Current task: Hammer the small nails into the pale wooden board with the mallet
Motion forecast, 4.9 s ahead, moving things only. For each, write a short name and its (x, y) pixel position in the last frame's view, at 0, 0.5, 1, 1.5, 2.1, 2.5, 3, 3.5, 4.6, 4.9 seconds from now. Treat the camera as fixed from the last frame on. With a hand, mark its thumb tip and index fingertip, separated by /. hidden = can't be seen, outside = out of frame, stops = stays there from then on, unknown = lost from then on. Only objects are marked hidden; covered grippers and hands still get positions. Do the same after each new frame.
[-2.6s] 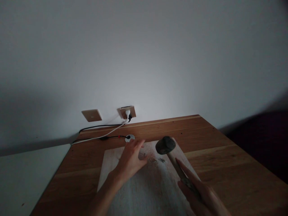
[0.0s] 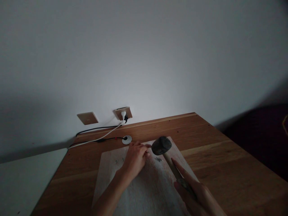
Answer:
black-headed mallet with wooden handle: (170, 163) (163, 164) (163, 163) (163, 164) (162, 164) (164, 161) (163, 161) (162, 163) (183, 163) (188, 162)
left hand: (148, 154)/(152, 150) (143, 155)/(147, 137) (143, 154)/(147, 138) (143, 154)/(147, 138) (144, 156)/(147, 138) (145, 155)/(148, 139) (145, 155)/(146, 137) (145, 156)/(146, 138) (154, 157)/(162, 145) (157, 159)/(162, 159)
right hand: (177, 180)/(172, 160) (168, 179)/(164, 159) (168, 179)/(164, 159) (169, 180)/(163, 160) (168, 181)/(161, 160) (168, 178)/(164, 158) (169, 179)/(163, 158) (169, 179)/(162, 159) (189, 178)/(184, 160) (194, 176)/(190, 161)

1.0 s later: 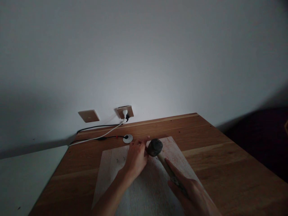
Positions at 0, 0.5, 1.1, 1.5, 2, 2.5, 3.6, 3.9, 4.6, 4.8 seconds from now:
black-headed mallet with wooden handle: (164, 163) (165, 164) (163, 163) (166, 161) (164, 161) (163, 162) (185, 163) (190, 162) stops
left hand: (144, 153)/(149, 137) (144, 154)/(148, 138) (145, 155)/(149, 137) (146, 154)/(149, 138) (146, 155)/(148, 137) (146, 155)/(147, 137) (155, 157)/(164, 144) (159, 159)/(163, 159) (153, 149)/(158, 151) (153, 149)/(157, 152)
right hand: (170, 179)/(166, 159) (170, 180)/(164, 160) (169, 181)/(163, 160) (170, 178)/(166, 158) (170, 179)/(164, 158) (170, 179)/(163, 158) (191, 179)/(186, 161) (197, 177)/(192, 161) stops

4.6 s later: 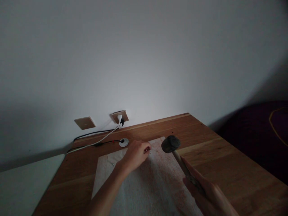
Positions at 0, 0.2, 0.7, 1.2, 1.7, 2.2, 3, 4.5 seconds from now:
black-headed mallet with wooden handle: (180, 161) (180, 162) (179, 162) (177, 162) (171, 161) (165, 160) stops
left hand: (147, 151)/(151, 152) (147, 151)/(151, 154) (148, 151)/(151, 155) (149, 153)/(152, 157) (150, 152)/(153, 142) (150, 152)/(152, 141) (147, 153)/(150, 140) (147, 154)/(149, 140)
right hand: (185, 174)/(182, 161) (185, 174)/(181, 161) (185, 176)/(181, 160) (183, 176)/(179, 160) (176, 176)/(172, 160) (170, 174)/(165, 158) (171, 175)/(165, 158) (169, 177)/(164, 157)

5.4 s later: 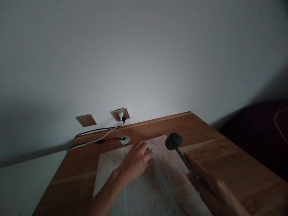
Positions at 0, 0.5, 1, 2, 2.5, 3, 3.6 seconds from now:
black-headed mallet with wooden handle: (184, 158) (187, 159) (186, 160) (181, 159) (174, 157) (176, 155) (174, 158)
left hand: (147, 157)/(152, 158) (154, 162)/(152, 168) (159, 147)/(161, 147) (158, 149)/(160, 148) (156, 149)/(156, 131) (156, 150)/(156, 133) (155, 150)/(152, 129)
right hand: (189, 171)/(185, 154) (193, 173)/(189, 158) (191, 171)/(187, 158) (186, 171)/(181, 157) (179, 171)/(175, 156) (179, 168)/(178, 153) (179, 171)/(174, 155)

